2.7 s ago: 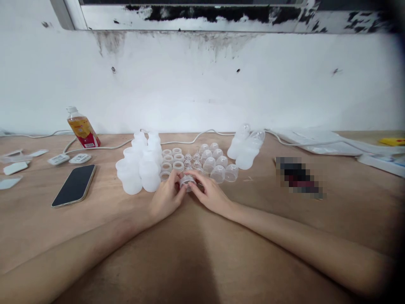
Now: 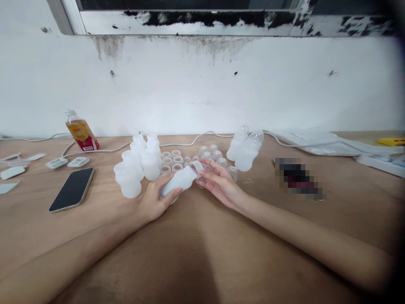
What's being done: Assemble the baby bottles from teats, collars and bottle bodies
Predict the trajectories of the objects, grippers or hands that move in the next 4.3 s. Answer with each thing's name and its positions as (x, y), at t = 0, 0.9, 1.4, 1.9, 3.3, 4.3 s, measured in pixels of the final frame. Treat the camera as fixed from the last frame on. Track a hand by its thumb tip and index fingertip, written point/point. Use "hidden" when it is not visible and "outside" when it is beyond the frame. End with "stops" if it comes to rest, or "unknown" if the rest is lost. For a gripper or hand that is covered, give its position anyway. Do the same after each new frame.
frosted white bottle body: (178, 182) (179, 186) (180, 191) (178, 189) (180, 187) (171, 176)
collar with clear teat: (197, 168) (196, 178) (198, 184) (196, 182) (197, 180) (183, 162)
clear dome bottle cap: (232, 173) (232, 173) (232, 173) (232, 173) (232, 173) (221, 157)
left hand: (181, 187)/(183, 174) (181, 195)/(183, 178) (182, 200)/(185, 181) (181, 198)/(184, 179) (182, 196)/(181, 177) (174, 183)/(171, 171)
right hand: (201, 173)/(200, 163) (199, 180)/(190, 166) (196, 176)/(196, 188) (194, 183)/(192, 181) (196, 173)/(203, 185) (224, 157)/(219, 149)

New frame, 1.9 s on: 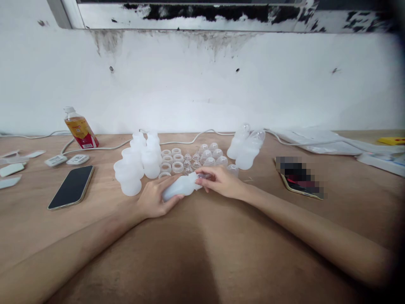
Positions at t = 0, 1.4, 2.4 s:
frosted white bottle body: (178, 187) (180, 185) (171, 174)
collar with clear teat: (197, 180) (197, 178) (183, 160)
clear dome bottle cap: (233, 171) (233, 171) (222, 155)
left hand: (181, 196)/(184, 177) (182, 194)/(181, 175) (174, 181)/(171, 169)
right hand: (195, 181)/(192, 179) (196, 171)/(204, 184) (225, 155)/(220, 147)

